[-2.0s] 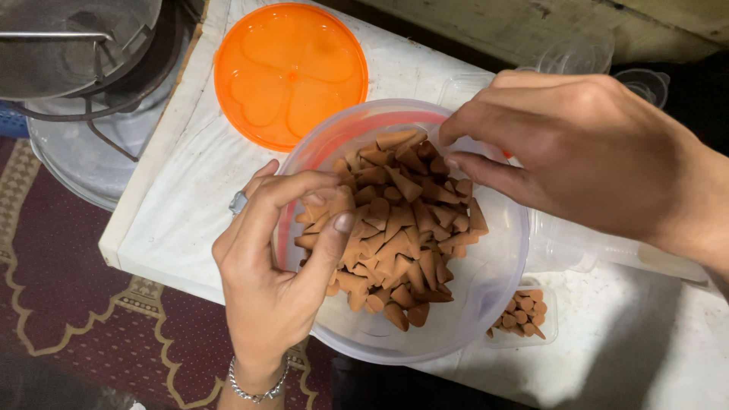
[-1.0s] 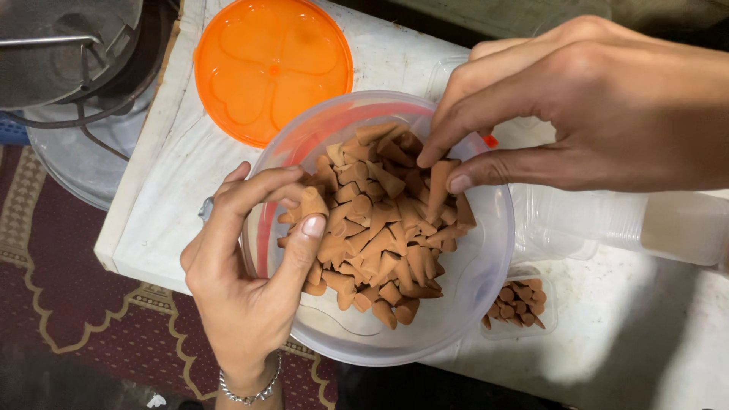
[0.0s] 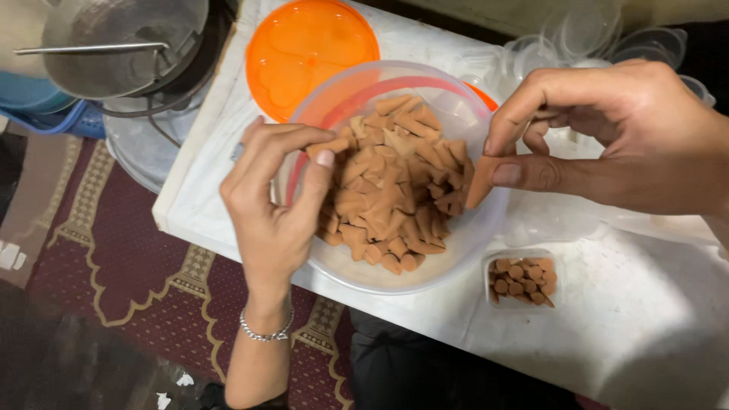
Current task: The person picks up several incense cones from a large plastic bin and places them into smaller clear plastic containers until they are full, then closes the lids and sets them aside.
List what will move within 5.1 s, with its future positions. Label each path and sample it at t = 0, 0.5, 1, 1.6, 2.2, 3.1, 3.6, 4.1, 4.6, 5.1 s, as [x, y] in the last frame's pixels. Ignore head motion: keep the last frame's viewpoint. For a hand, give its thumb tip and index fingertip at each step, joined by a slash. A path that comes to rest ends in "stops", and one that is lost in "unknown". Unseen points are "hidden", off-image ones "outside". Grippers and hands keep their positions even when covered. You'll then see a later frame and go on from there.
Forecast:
handful of brown incense cones: [327, 149] [520, 381] hidden hidden hidden hidden hidden hidden hidden hidden
single brown incense cone: [481, 181] [570, 287] [550, 301] [540, 305] [530, 302] [530, 300] hidden hidden hidden hidden
left hand: [326, 149]/[329, 140] [527, 384]/[505, 381] [532, 317]/[518, 311] [518, 310]/[513, 301] [493, 313]/[508, 299] [512, 308]/[505, 280] [521, 312]/[510, 291] [512, 287]/[521, 264] [514, 292]/[504, 284] [515, 290]/[512, 278]
right hand: [494, 171]/[496, 157] [581, 311]/[591, 292] [555, 323]/[559, 304] [544, 321]/[543, 307] [537, 319]/[533, 305] [548, 304]/[541, 290] [532, 306]/[531, 288] [531, 303]/[528, 288] [533, 293]/[532, 275] [533, 290]/[527, 271]

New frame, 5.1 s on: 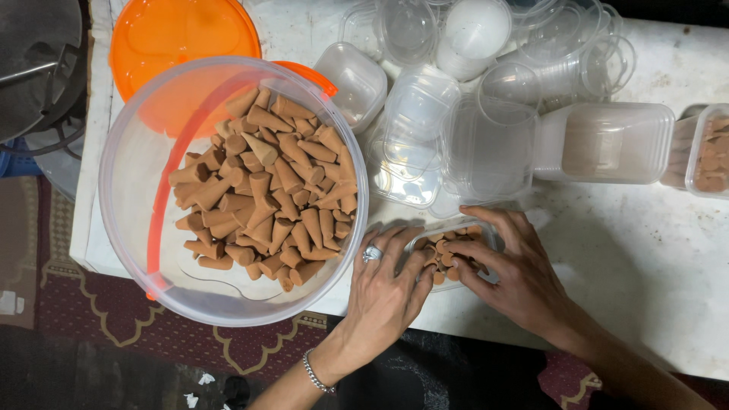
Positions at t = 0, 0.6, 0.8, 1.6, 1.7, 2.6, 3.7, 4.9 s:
left hand: [431, 269]/[428, 256] [446, 272]/[442, 248] [456, 273]/[452, 254] [450, 269]/[449, 254] [455, 273]/[448, 257] [457, 297]/[433, 237] [430, 261]/[426, 251] [421, 262]/[416, 235]
right hand: [456, 261]/[445, 243] [491, 264]/[479, 249] [488, 264]/[475, 249] [480, 265]/[472, 236] [486, 261]/[478, 249] [483, 256]/[481, 241] [458, 252]/[455, 243] [432, 251]/[428, 237]

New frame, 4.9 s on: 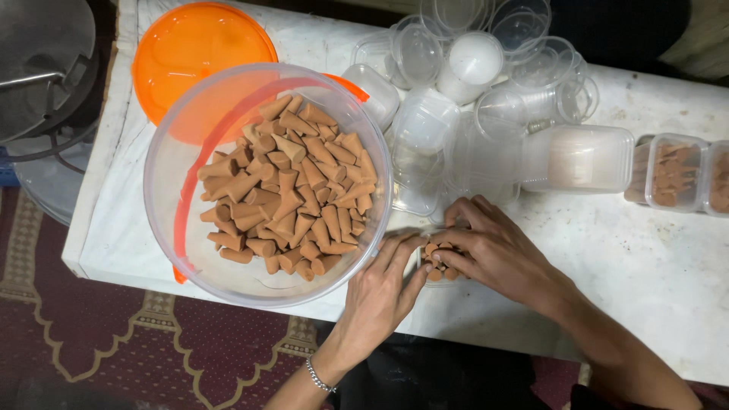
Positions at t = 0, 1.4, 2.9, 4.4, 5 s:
left hand: [428, 263]/[423, 237] [436, 271]/[430, 238] [445, 265]/[440, 226] [454, 284]/[442, 230] [451, 282]/[438, 226]
right hand: [436, 255]/[430, 243] [468, 267]/[464, 245] [460, 246]/[459, 240] [437, 232]/[447, 239] [445, 238]/[444, 238]

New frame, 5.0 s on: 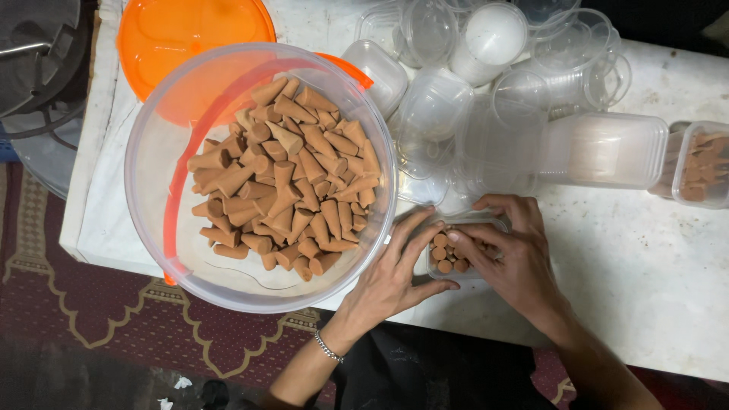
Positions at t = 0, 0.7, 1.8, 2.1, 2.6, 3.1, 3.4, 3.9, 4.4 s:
clear rectangular plastic lid: [501, 148] [501, 148] [501, 148] [500, 152] [493, 170] [467, 250] [471, 261] [474, 254] [469, 253]
left hand: [458, 278]/[448, 220] [458, 282]/[445, 241] [451, 276]/[441, 228] [447, 260]/[437, 222] [448, 267]/[442, 222] [439, 256]/[441, 215] [450, 261]/[446, 212] [464, 307]/[439, 212] [459, 290]/[443, 212]
right hand: [454, 231]/[453, 231] [467, 238]/[454, 229] [486, 182]/[493, 167] [456, 158]/[468, 143] [453, 198]/[465, 196] [424, 303]/[433, 286] [466, 302]/[483, 229] [470, 299]/[491, 223] [464, 293]/[476, 224]

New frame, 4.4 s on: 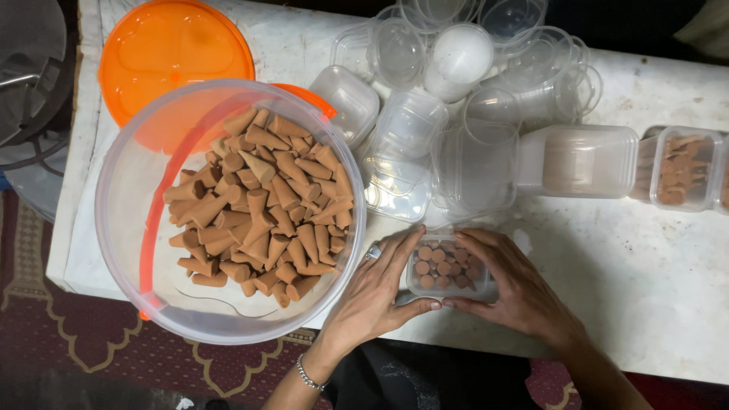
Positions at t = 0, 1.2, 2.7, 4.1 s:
left hand: [441, 305]/[422, 227] [446, 312]/[427, 232] [448, 310]/[436, 235] [445, 308]/[432, 231]
right hand: [449, 306]/[456, 237] [453, 312]/[472, 242] [447, 324]/[462, 234] [441, 304]/[449, 243]

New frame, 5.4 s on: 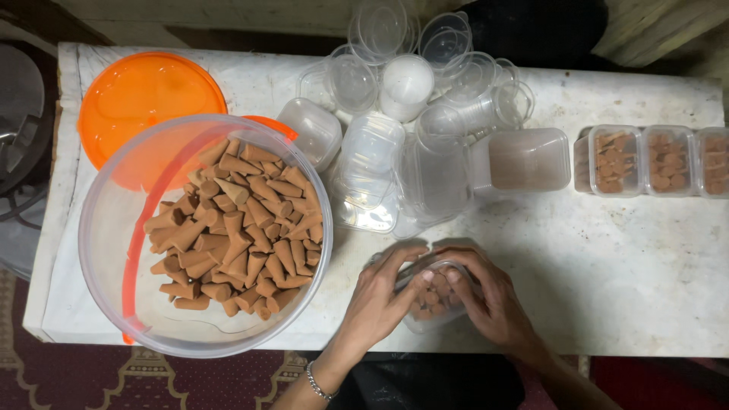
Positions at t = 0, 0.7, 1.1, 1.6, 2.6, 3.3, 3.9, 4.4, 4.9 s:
small clear plastic container of incense cones: [434, 293] [431, 272] [427, 268] [414, 258] [453, 293] [441, 280] [439, 285] [452, 330] [434, 277]
clear rectangular plastic lid: [434, 294] [431, 273] [427, 267] [413, 257] [456, 276] [441, 261] [436, 265] [454, 332] [434, 277]
left hand: [429, 272]/[428, 252] [409, 251]/[403, 220] [401, 244]/[398, 216] [385, 249]/[393, 234] [446, 321]/[449, 309] [398, 277]/[415, 270] [403, 287]/[418, 278] [404, 299]/[455, 260] [417, 272]/[411, 249]
right hand: [454, 272]/[437, 260] [449, 265]/[429, 227] [447, 261]/[431, 236] [435, 268]/[429, 224] [447, 260]/[438, 311] [472, 291]/[448, 266] [482, 298]/[459, 278] [507, 388]/[483, 375] [492, 307]/[464, 233]

